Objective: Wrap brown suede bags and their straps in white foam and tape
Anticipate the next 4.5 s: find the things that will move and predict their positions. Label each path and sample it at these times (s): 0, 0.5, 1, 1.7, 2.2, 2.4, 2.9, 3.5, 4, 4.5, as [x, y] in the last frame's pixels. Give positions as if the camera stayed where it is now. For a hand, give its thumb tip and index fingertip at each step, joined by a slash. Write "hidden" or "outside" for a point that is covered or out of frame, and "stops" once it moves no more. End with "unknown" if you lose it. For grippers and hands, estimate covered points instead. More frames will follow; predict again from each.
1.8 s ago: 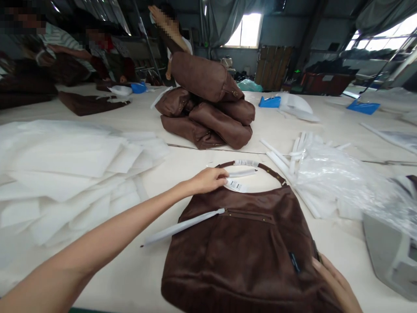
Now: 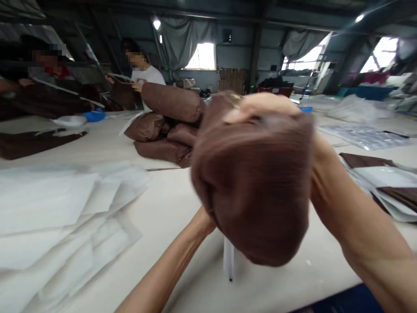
brown suede shoulder bag: [251, 183] [201, 223] [219, 248] [223, 236] [223, 239] [228, 237] [187, 257] [184, 254] [186, 250] [194, 256]
right hand: [243, 105]/[228, 128] [248, 245]/[239, 209] [289, 280]/[262, 246] [270, 264]/[258, 242] [273, 221]/[271, 214] [271, 223]/[271, 215] [262, 214]/[252, 220] [259, 214]/[261, 220] [228, 186]/[229, 183] [249, 198]/[248, 197]

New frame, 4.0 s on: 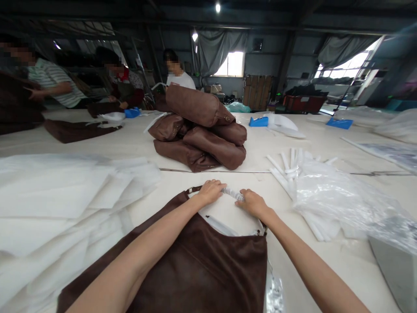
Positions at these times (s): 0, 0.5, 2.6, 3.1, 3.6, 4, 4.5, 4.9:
brown suede shoulder bag: [179, 270] [186, 280] [194, 250] [198, 240] [185, 255] [183, 271] [176, 285] [169, 296]
small white foam sheet: hidden hidden hidden hidden [321, 266] [290, 245] [275, 237] [270, 235]
left hand: [221, 193]/[226, 188] [209, 191]/[212, 191] [277, 230]/[278, 224] [274, 227]/[272, 219] [271, 226]/[270, 217] [273, 230]/[271, 222] [274, 237]/[270, 231] [267, 240]/[249, 224]
right hand: [238, 202]/[240, 197] [262, 222]/[261, 220] [385, 251]/[377, 248] [352, 227]/[356, 219] [345, 262]/[356, 272] [298, 236]/[293, 231] [273, 224]/[272, 227] [273, 229]/[270, 224]

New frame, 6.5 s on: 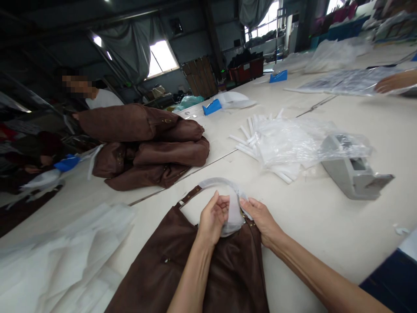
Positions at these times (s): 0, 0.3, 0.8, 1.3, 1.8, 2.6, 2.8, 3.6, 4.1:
brown suede shoulder bag: [186, 278] [188, 276] [189, 281] [184, 289] [184, 294] [214, 232] [211, 229] [210, 237] [192, 268]
small white foam sheet: [236, 210] [234, 206] [239, 205] [235, 207] [239, 207] [268, 202] [267, 202] [263, 204] [266, 206]
piece of clear tape: hidden hidden hidden hidden hidden hidden hidden [378, 189] [274, 211]
left hand: [226, 193]/[230, 202] [238, 196]/[244, 199] [242, 195]/[244, 201] [234, 196]/[241, 202] [239, 204]/[244, 208] [276, 204]/[272, 212] [276, 204]/[273, 212] [272, 205]/[270, 214] [270, 207]/[271, 214]
right hand: [240, 199]/[240, 207] [236, 200]/[240, 210] [239, 204]/[242, 211] [240, 209]/[238, 221] [241, 214]/[243, 220] [388, 167]/[384, 169] [371, 162]/[378, 169] [375, 191]/[391, 202] [277, 207]/[285, 211]

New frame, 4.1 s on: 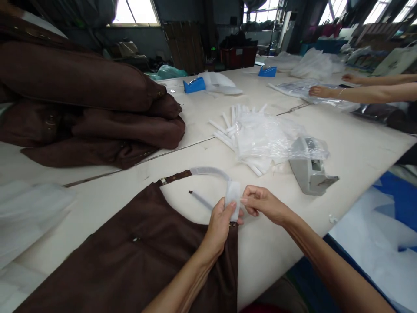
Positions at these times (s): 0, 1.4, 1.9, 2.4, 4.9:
brown suede shoulder bag: [137, 268] [123, 275] [127, 308] [157, 261] [154, 269]
small white foam sheet: [233, 199] [230, 198] [228, 206] [234, 197] [241, 223]
left hand: [237, 201]/[237, 206] [232, 196]/[240, 194] [233, 197]/[230, 201] [171, 172]/[167, 177] [175, 191]/[175, 196]
right hand: [244, 201]/[250, 205] [234, 197]/[232, 206] [230, 203]/[230, 204] [229, 194]/[236, 203] [275, 161]/[279, 167]

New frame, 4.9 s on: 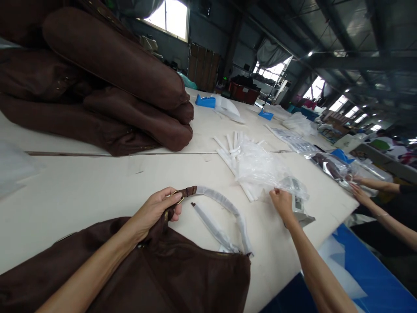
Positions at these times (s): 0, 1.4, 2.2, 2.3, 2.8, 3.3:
brown suede shoulder bag: [143, 278] [135, 302] [120, 310] [115, 310] outside [124, 308]
small white foam sheet: [264, 185] [187, 189] [182, 201] [179, 203] [180, 198] [184, 197]
left hand: [187, 194]/[180, 200] [181, 199]/[169, 189] [182, 203]/[181, 199] [182, 204]/[182, 199] [184, 205]/[185, 205] [188, 218]/[185, 203]
right hand: [271, 191]/[273, 198] [197, 185]/[196, 183] [199, 209]/[194, 199] [203, 213]/[198, 194] [189, 203]/[192, 205] [185, 201]/[192, 203]

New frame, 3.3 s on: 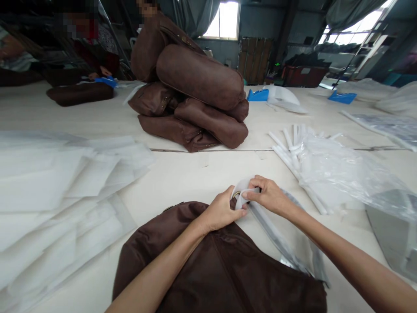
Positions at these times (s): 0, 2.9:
brown suede shoulder bag: [205, 270] [247, 245]
left hand: [249, 212]/[244, 197] [245, 193]/[238, 202]
right hand: [244, 195]/[252, 199] outside

